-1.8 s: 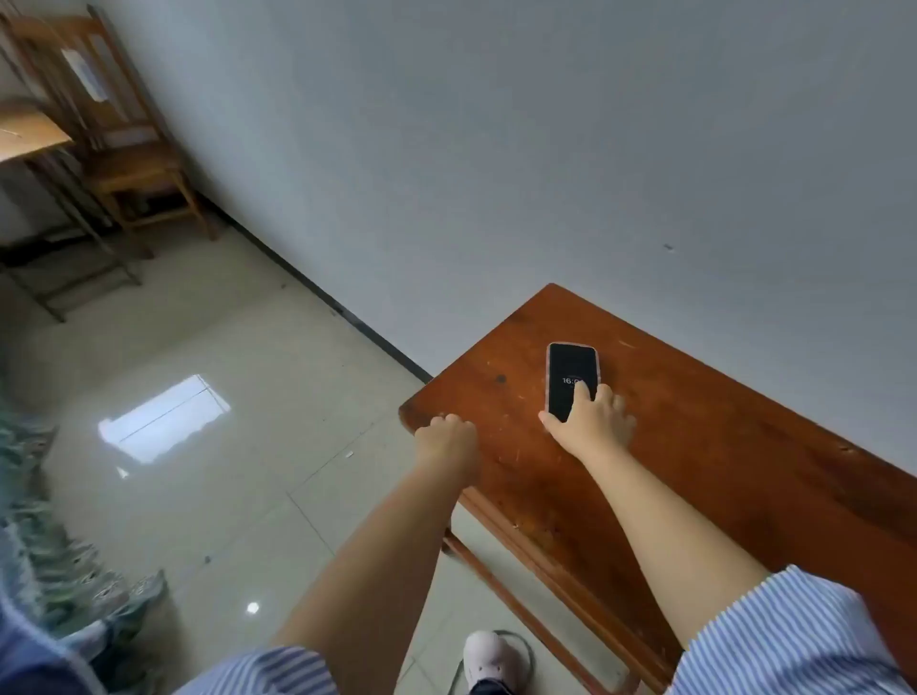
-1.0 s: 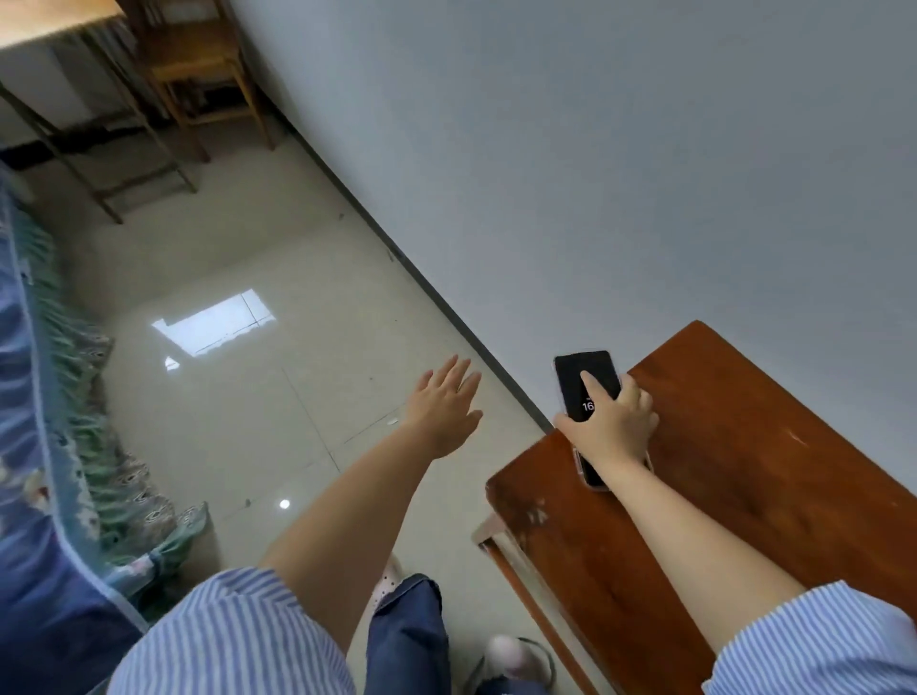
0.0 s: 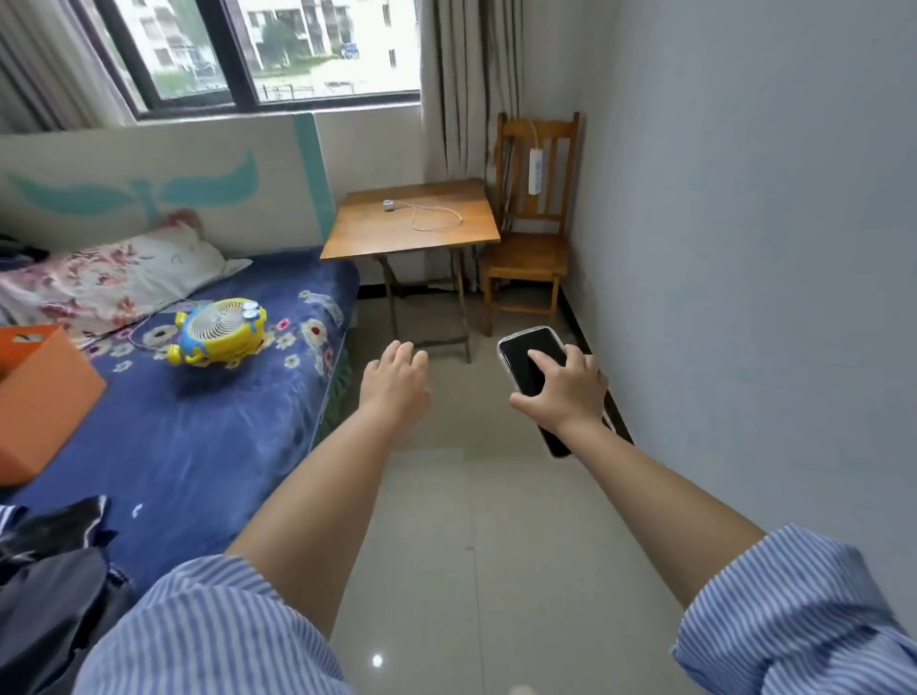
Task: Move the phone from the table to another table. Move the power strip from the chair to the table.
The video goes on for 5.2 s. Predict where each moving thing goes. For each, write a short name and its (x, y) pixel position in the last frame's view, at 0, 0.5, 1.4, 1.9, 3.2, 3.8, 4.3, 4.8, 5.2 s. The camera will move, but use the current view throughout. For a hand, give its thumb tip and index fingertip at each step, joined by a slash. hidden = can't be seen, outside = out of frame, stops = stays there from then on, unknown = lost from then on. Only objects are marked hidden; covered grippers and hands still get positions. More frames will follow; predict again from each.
black phone in clear case: (547, 390) (480, 236) (429, 178) (386, 206) (349, 231) stops
left hand: (425, 383)/(419, 349) (393, 236)/(386, 218) (369, 187)/(364, 181) (342, 219)/(337, 219) (386, 169)/(383, 165) (480, 123)/(478, 117) (509, 111)/(508, 107) (518, 121)/(518, 119) (528, 133)/(526, 139)
right hand: (514, 392)/(531, 348) (459, 235)/(470, 212) (414, 176)/(419, 167) (373, 205)/(376, 200) (403, 168)/(407, 166) (506, 112)/(509, 108) (538, 98)/(541, 95) (544, 106)/(546, 103) (546, 126)/(542, 123)

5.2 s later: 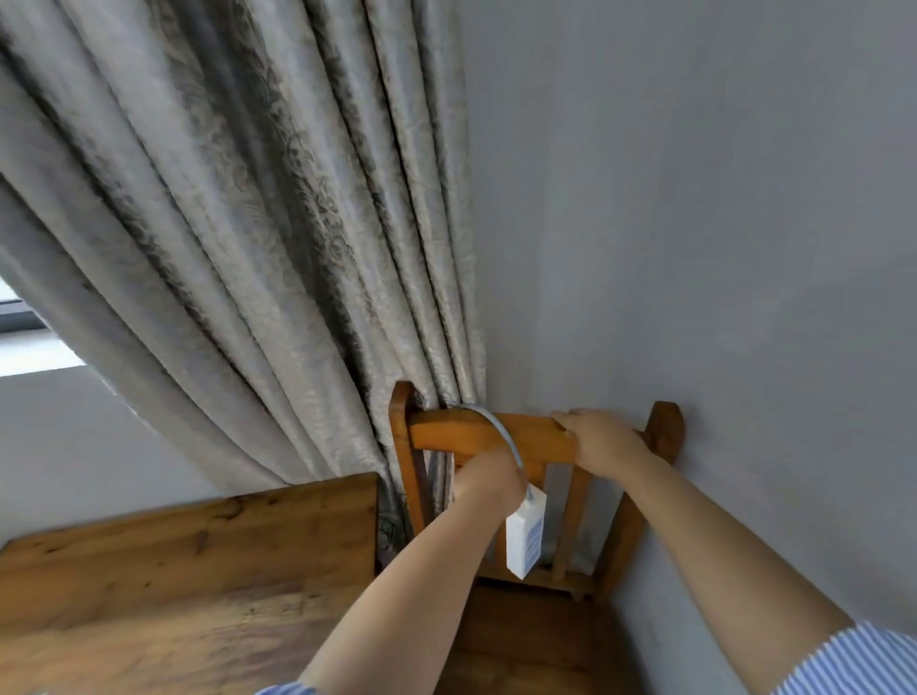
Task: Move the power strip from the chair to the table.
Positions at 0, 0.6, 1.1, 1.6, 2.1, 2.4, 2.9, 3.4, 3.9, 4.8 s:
white power strip: (526, 532) (523, 531) (402, 566) (377, 518) (344, 533) (365, 534) (286, 553) outside outside (248, 647)
left hand: (506, 471)/(500, 479) (505, 443)/(500, 457) (406, 396)/(407, 398) (348, 372)/(352, 381) (348, 400)/(357, 398) (343, 402)/(339, 411) (294, 420)/(291, 441) (131, 561)/(129, 578) (130, 628)/(171, 596) (204, 677)/(224, 617)
right hand: (567, 438)/(550, 408) (573, 436)/(563, 438) (478, 427)/(458, 416) (477, 423)/(456, 410) (476, 423)/(454, 403) (474, 426)/(452, 409) (477, 428)/(470, 427) (260, 525)/(263, 530) (265, 622)/(275, 629) (346, 587)/(352, 594)

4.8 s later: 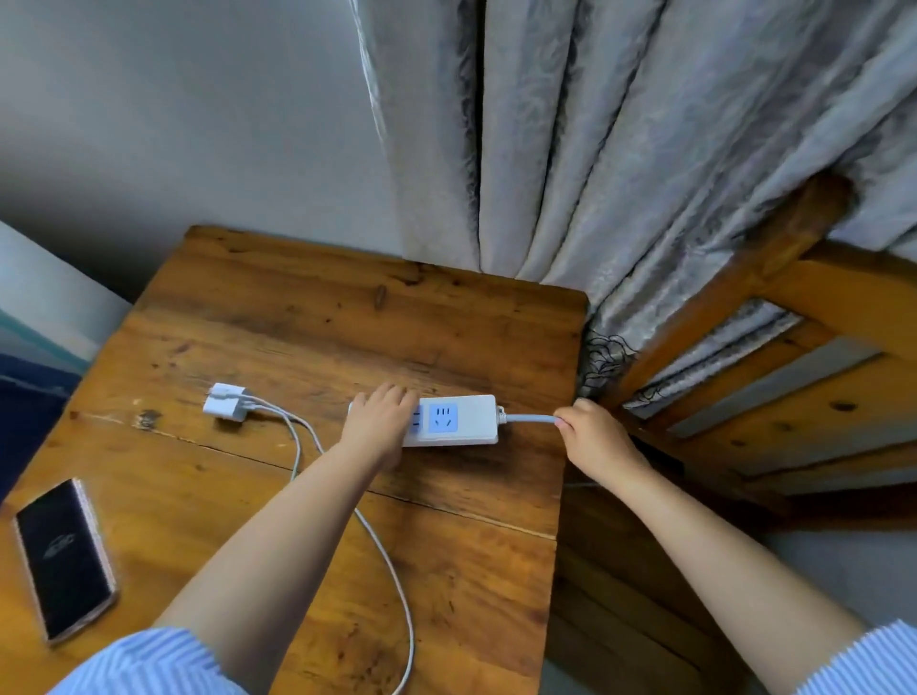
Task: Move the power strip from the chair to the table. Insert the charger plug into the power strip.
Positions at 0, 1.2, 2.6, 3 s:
white power strip: (427, 421) (408, 358) stops
white charger plug: (225, 401) (225, 401) (222, 412) (244, 418)
white charging cable: (410, 631) (410, 631) (410, 631) outside
left hand: (394, 436)/(412, 388) (284, 522)/(275, 501) (200, 549)/(173, 506) (199, 546)/(172, 504)
right hand: (556, 415)/(553, 421) (347, 454)/(340, 442) (207, 440)/(211, 403) (234, 435)/(246, 412)

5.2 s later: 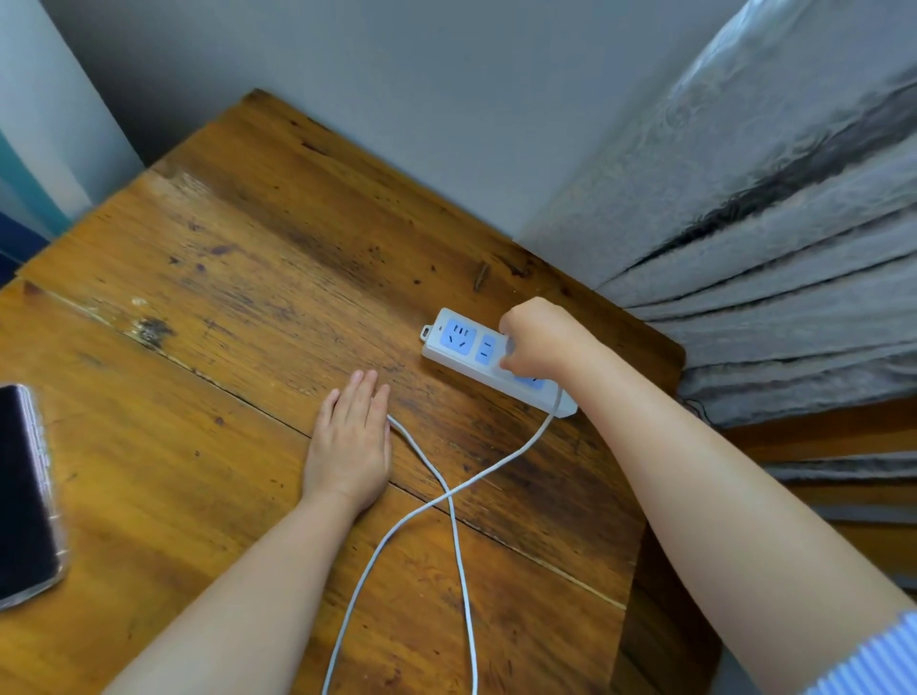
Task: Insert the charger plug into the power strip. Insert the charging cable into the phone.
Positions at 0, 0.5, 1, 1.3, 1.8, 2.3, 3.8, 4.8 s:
black phone in clear case: (20, 496) (20, 496) (20, 496) (20, 496) (20, 496) (20, 496) (138, 530) (173, 541)
white charging cable: (358, 590) (341, 626) outside outside outside outside outside outside
left hand: (389, 411)/(381, 366) (382, 415)/(379, 371) (394, 550)/(374, 532) (358, 518)/(354, 508) (360, 515)/(352, 494) (128, 558)/(191, 501) (107, 629)/(156, 488) (189, 603)/(224, 470)
right hand: (504, 355)/(505, 340) (498, 359)/(503, 328) (510, 481)/(510, 468) (474, 535)/(468, 513) (500, 591)/(506, 559) (392, 591)/(386, 575) (264, 566)/(257, 541) (272, 579)/(269, 549)

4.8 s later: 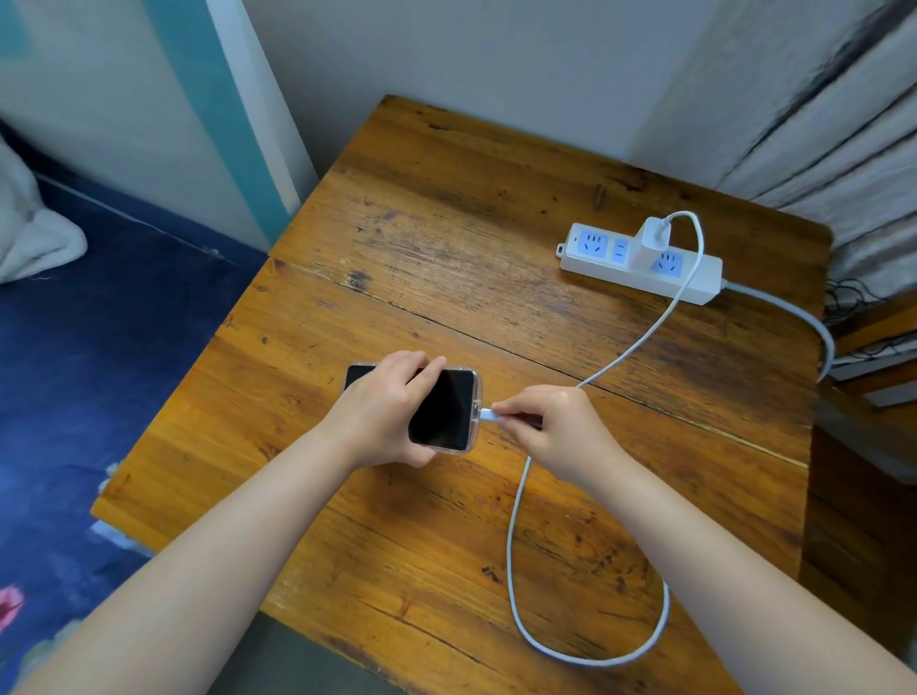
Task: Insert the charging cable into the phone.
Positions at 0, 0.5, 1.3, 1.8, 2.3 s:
black phone in clear case: (413, 406) (418, 406) (410, 415) (415, 374) (413, 365)
left hand: (433, 447)/(439, 352) (440, 447)/(443, 351) (403, 490)/(419, 394) (431, 419)/(463, 340) (438, 436)/(426, 387)
right hand: (497, 409)/(487, 395) (504, 407)/(493, 394) (491, 431)/(484, 427) (528, 424)/(510, 408) (527, 432)/(519, 403)

